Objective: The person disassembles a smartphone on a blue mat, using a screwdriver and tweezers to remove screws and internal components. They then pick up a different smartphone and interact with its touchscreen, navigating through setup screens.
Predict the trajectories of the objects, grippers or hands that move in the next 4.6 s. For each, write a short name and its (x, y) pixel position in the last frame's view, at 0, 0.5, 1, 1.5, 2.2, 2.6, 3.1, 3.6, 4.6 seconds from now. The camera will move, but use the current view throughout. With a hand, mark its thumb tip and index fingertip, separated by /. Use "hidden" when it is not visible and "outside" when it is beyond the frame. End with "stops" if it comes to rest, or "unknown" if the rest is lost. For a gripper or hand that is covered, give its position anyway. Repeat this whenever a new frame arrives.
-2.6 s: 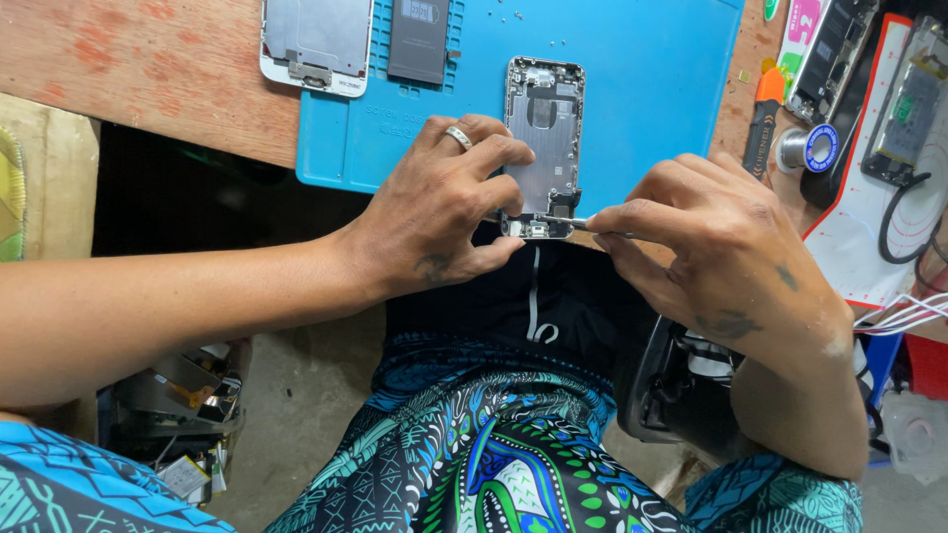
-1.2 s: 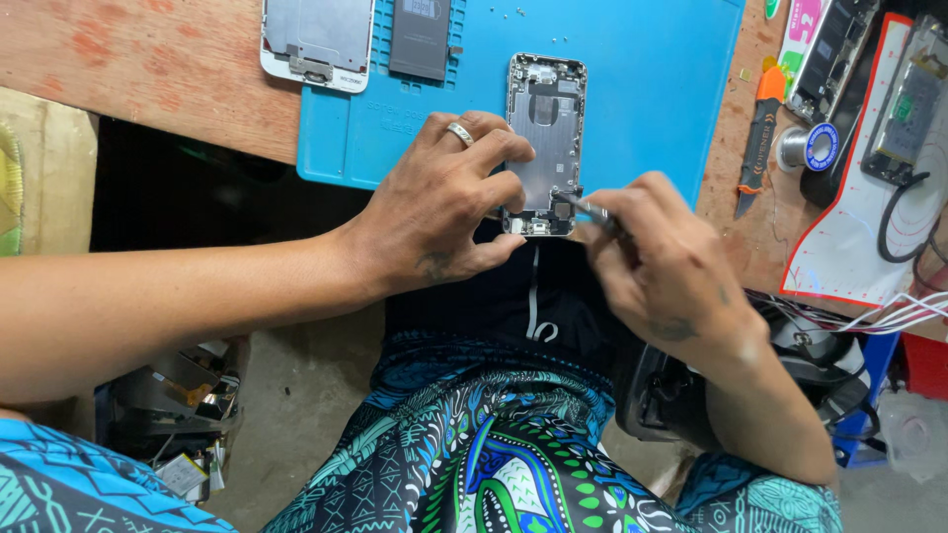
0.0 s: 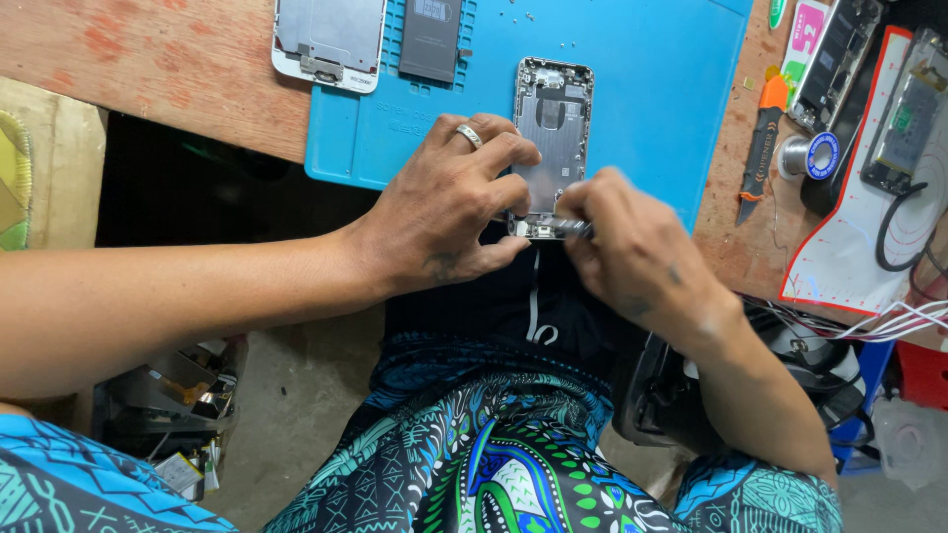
open silver phone housing: (551, 148) (549, 170) (553, 169) (552, 168) (551, 167) (551, 168) (551, 183) (551, 177) (551, 175)
precision screwdriver with red cap: (572, 227) (596, 51) (633, 66) (627, 219) (621, 218) (703, 150) (660, 24) (675, 111) (612, 273)
small black loudspeaker module: (570, 212) (570, 212) (570, 212) (570, 212) (567, 226) (629, 186) (603, 63) stops
left hand: (520, 244)/(509, 213) (519, 263)/(508, 232) (519, 260)/(510, 231) (519, 261)/(512, 229) (520, 261)/(511, 229) (519, 259)/(508, 230) (518, 276)/(510, 243) (519, 276)/(515, 235) (518, 273)/(516, 223)
right hand: (573, 230)/(575, 204) (583, 55)/(605, 62) (604, 70)/(600, 67) (576, 261)/(579, 198) (576, 245)/(593, 223) (646, 173)/(662, 170) (624, 43)/(630, 48) (682, 126)/(665, 89) (607, 283)/(613, 265)

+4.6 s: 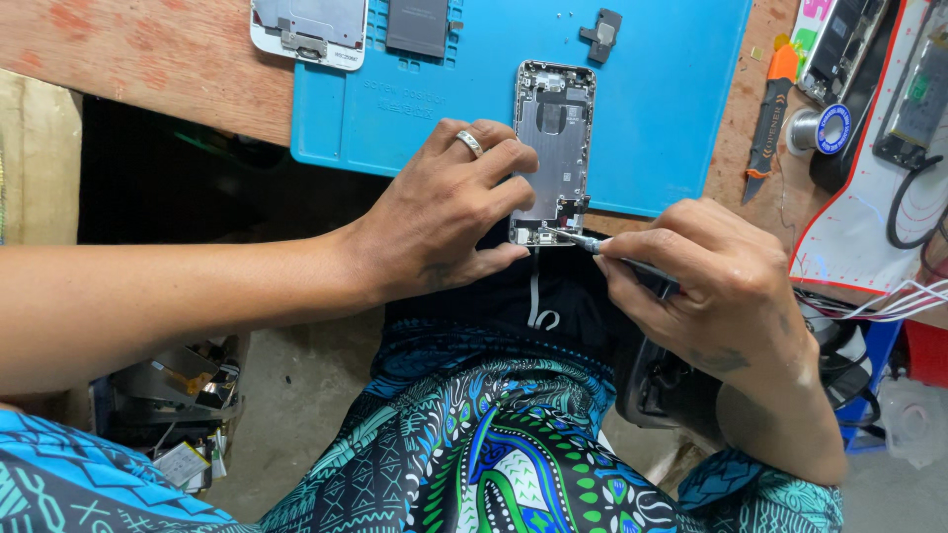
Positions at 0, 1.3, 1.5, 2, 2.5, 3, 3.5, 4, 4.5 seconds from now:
open silver phone housing: (551, 154) (554, 151) (552, 152) (546, 154) (536, 154) (527, 150) (524, 141) (637, 132) (643, 106)
precision screwdriver with red cap: (615, 255) (583, 242) (585, 243) (601, 244) (567, 244) (572, 242) (554, 202) (665, 190) (677, 144)
left hand: (518, 257)/(515, 205) (514, 251)/(521, 199) (513, 250)/(518, 197) (509, 250)/(511, 200) (495, 243)/(498, 201) (482, 238)/(485, 197) (482, 229)/(483, 200) (580, 208)/(584, 179) (600, 194)/(587, 154)
right hand: (609, 265)/(615, 246) (572, 259)/(580, 229) (586, 270)/(571, 212) (568, 258)/(585, 227) (570, 278)/(568, 237) (551, 248)/(570, 221) (523, 204)/(578, 166) (641, 186)/(722, 150) (650, 153)/(735, 111)

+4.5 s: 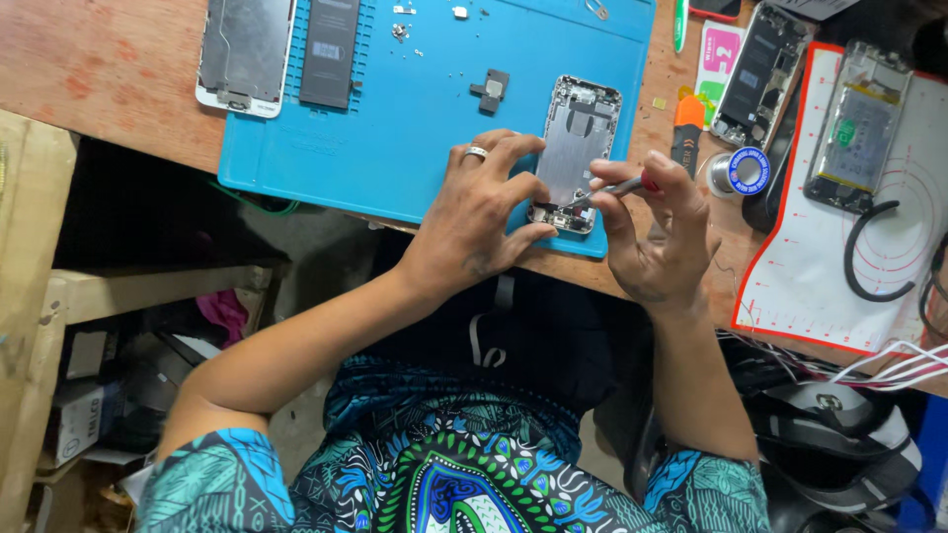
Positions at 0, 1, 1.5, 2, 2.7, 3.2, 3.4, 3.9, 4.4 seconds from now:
precision screwdriver with red cap: (612, 190) (648, 205) (653, 204) (670, 185) (656, 169) (600, 170) (599, 171) (592, 179) (582, 176)
left hand: (554, 238)/(538, 201) (548, 231)/(546, 204) (549, 213)/(539, 204) (430, 113)/(425, 109) (421, 93)/(422, 82) (539, 229)/(538, 169) stops
right hand: (594, 200)/(653, 157) (622, 213)/(719, 181) (630, 211)/(733, 181) (652, 187)/(756, 162) (642, 172)/(738, 135) (579, 184)/(643, 134) (576, 186)/(641, 138) (567, 191)/(624, 142) (565, 197)/(597, 150)

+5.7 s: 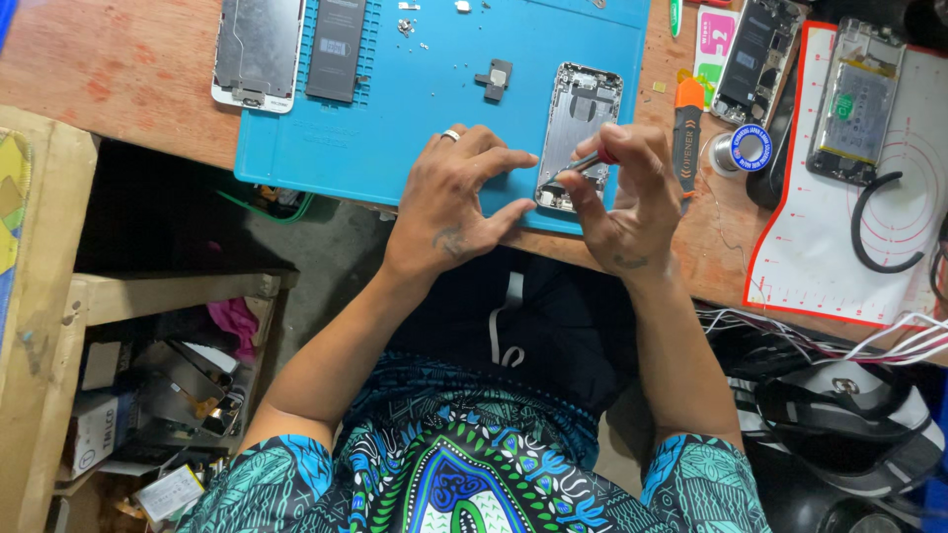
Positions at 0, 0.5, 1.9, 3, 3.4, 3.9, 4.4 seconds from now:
precision screwdriver with red cap: (581, 164) (603, 154) (627, 145) (668, 138) (671, 137) (679, 135) (700, 123)
small black rectangular vibration motor: (552, 188) (552, 188) (552, 188) (549, 190) (550, 188) (423, 116) (423, 111)
left hand: (527, 207)/(529, 165) (516, 188)/(523, 172) (402, 91)/(410, 78) (552, 207)/(545, 184) (555, 188)/(552, 180) (425, 108)/(423, 111) (416, 96)/(417, 94)
right hand: (561, 184)/(608, 128) (587, 165)/(648, 111) (616, 157)/(693, 113) (665, 140)/(761, 101) (673, 139)/(771, 100) (677, 138)/(775, 101) (680, 123)/(765, 85)

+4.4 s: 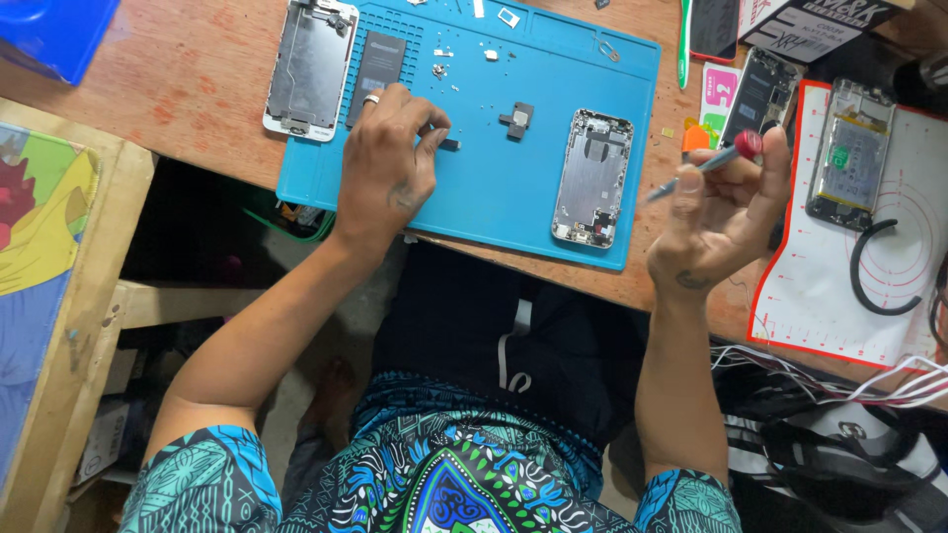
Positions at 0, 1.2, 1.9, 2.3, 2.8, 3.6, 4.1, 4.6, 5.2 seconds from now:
precision screwdriver with red cap: (705, 167) (665, 217) stops
dark Vivo smartphone: hidden hidden outside outside (498, 92) (611, 36) (646, 48) (651, 56) (657, 62)
left hand: (440, 131)/(441, 129) (406, 122)/(405, 114) (413, 117)/(414, 113) (412, 119)/(414, 113) (395, 114)/(439, 102) (581, 124)/(580, 54) (622, 143)/(564, 22) (628, 153)/(559, 49) (632, 156)/(580, 70)
right hand: (686, 166)/(765, 136) outside outside outside (569, 55)/outside (645, 74)/(620, 1) (660, 73)/outside (664, 103)/(643, 17) (665, 112)/(641, 22)

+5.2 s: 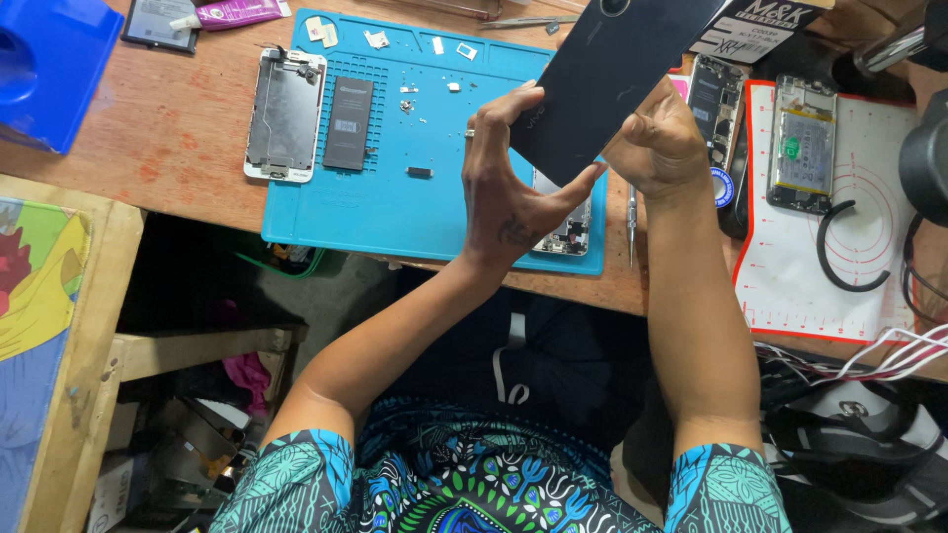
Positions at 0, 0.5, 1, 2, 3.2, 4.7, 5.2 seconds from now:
dark Vivo smartphone: (610, 77) (566, 68) (564, 72) (565, 70) (575, 69) stops
left hand: (600, 165)/(540, 91) (530, 106)/(547, 56) (514, 106)/(539, 61) (510, 111)/(541, 69) (562, 187)/(548, 91) (557, 177)/(539, 92) (552, 182)/(532, 87)
right hand: (623, 123)/(592, 43) (617, 84)/(609, 15) (606, 92)/(618, 23) (590, 113)/(599, 42) (583, 160)/(621, 34) (573, 160)/(614, 37) (575, 163)/(615, 40)

